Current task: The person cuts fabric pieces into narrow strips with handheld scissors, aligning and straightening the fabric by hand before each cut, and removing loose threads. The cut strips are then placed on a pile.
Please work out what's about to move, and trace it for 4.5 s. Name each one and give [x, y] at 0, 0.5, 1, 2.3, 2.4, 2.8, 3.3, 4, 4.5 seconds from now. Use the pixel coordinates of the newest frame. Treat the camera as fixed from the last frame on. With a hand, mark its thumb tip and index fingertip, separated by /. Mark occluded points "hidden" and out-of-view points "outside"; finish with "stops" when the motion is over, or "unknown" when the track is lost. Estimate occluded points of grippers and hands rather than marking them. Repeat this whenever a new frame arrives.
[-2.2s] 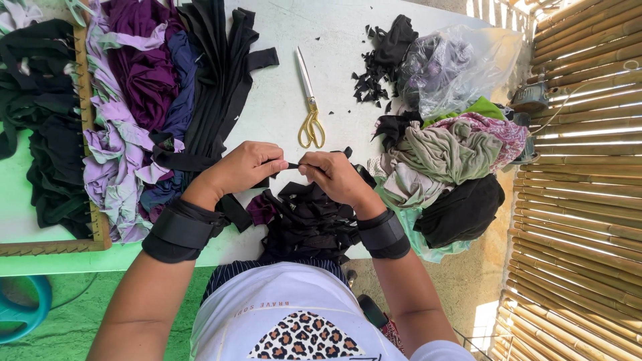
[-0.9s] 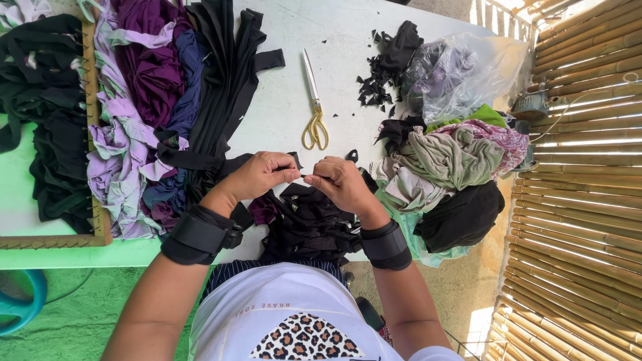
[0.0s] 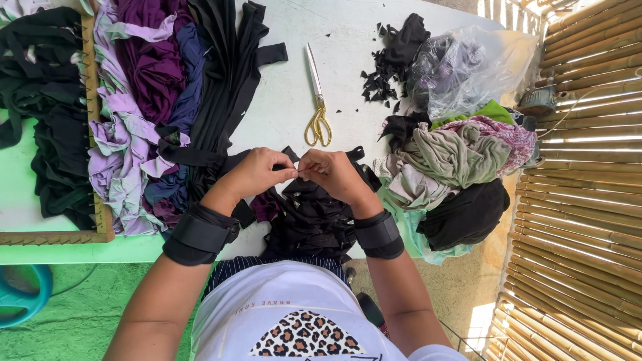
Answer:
gold-handled scissors: [320, 101] [320, 101] [318, 100] [321, 152] [320, 153] [339, 147] [325, 117] [323, 137] [308, 155]
long knotted black fabric strip: [297, 168] [291, 166] [279, 146] [305, 148] [305, 148] [313, 152] [308, 146] [295, 137] [299, 137]
left hand: [296, 174]/[293, 174] [279, 160]/[274, 163] [265, 140]/[261, 136] [305, 132]/[304, 128] [305, 132]/[304, 127] [301, 147]/[301, 143] [304, 165]/[313, 143] [291, 141]/[290, 133] [290, 134]/[290, 129]
right hand: [302, 175]/[301, 168] [312, 166]/[310, 164] [313, 135]/[320, 118] [317, 195]/[323, 158] [317, 194]/[323, 158] [327, 181]/[334, 150] [304, 159]/[322, 124] [315, 172]/[327, 138] [306, 193]/[313, 159]

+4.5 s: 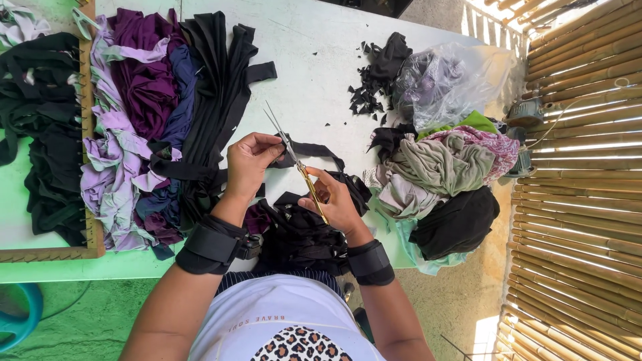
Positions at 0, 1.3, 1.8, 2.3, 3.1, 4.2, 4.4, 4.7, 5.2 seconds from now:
gold-handled scissors: [300, 166] [316, 132] stops
long knotted black fabric strip: [291, 149] [236, 162] [278, 157] [300, 164] [300, 185] [296, 178] [301, 179] [325, 185] hidden
small purple fabric scrap: [255, 219] [255, 219] [255, 219] [255, 219] [255, 219] [255, 219] [255, 219] [259, 221] [233, 163]
left hand: [282, 146]/[282, 141] [203, 152]/[194, 141] [275, 164]/[277, 150] [236, 170]/[227, 163] [298, 191]/[296, 185] [264, 184]/[256, 187] [244, 188]/[239, 193] [264, 227]/[260, 224] [226, 175]/[214, 152]
right hand: [299, 203]/[305, 170] [319, 160]/[319, 133] [282, 158]/[277, 128] [385, 178]/[383, 180] [308, 199]/[300, 171] [331, 171]/[333, 179] [366, 172]/[366, 180] [332, 210]/[339, 179] [334, 202]/[334, 187]

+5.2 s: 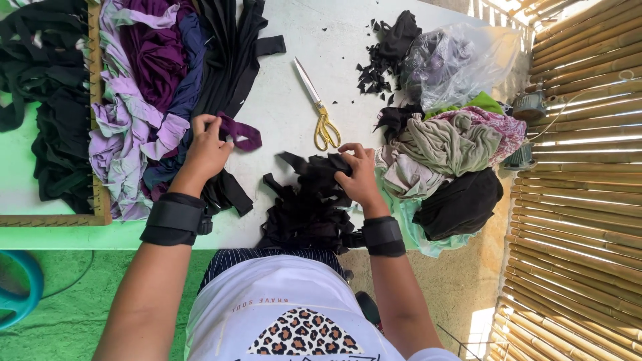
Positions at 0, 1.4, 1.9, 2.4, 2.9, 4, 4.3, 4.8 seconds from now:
black fabric strip: [246, 88] [246, 88] [249, 80] [269, 92] [269, 92] [274, 91] [256, 79] [256, 79]
pile of black cut strips: [311, 206] [295, 214] stops
small purple fabric scrap: [239, 132] [292, 155] [294, 151] [296, 136] [256, 126] hidden hidden hidden
left hand: [231, 144]/[220, 120] [248, 129]/[248, 108] [254, 121]/[252, 95] [245, 100]/[232, 68] [257, 120]/[261, 110] [261, 103]/[253, 95] [253, 96]/[243, 79] [257, 137]/[250, 138]
right hand: [339, 175]/[339, 160] [298, 165]/[298, 163] [297, 163]/[299, 160] [296, 146]/[297, 145] [282, 124]/[277, 114] [333, 108]/[336, 103] [321, 136]/[329, 128] [321, 142]/[327, 136]

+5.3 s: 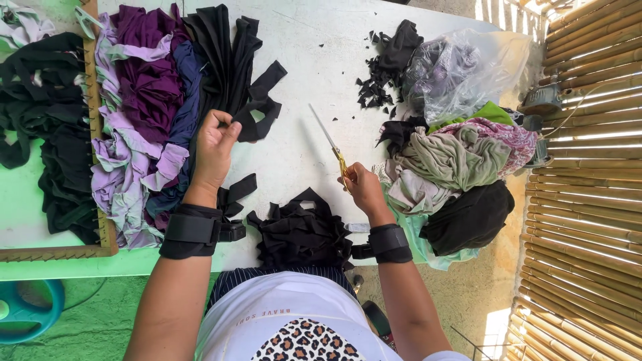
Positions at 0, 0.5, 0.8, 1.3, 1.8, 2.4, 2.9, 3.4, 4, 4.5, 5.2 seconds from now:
gold-handled scissors: [337, 152] [324, 161] [322, 173] [310, 190] [300, 186] [316, 136] [313, 124] [309, 125] [318, 124] [323, 123] [321, 118]
black fabric strip: [256, 115] [256, 115] [255, 115] [275, 125] [268, 130] [266, 129] [288, 128] stops
left hand: [239, 125]/[234, 126] [229, 123]/[224, 127] [242, 138]/[241, 117] [267, 166]/[274, 139] [276, 173]/[284, 157] [285, 158]/[285, 155] [290, 149]/[286, 149] [294, 161]/[298, 155] [300, 160]/[300, 156] stops
right hand: [340, 178]/[348, 176] [328, 192]/[339, 186] [332, 205]/[336, 178] [342, 213]/[319, 193] [328, 213]/[307, 190] [307, 177]/[307, 146] [298, 165]/[313, 133] [299, 170]/[312, 132] [304, 168]/[322, 132] [304, 164]/[324, 131] [308, 159]/[326, 126]

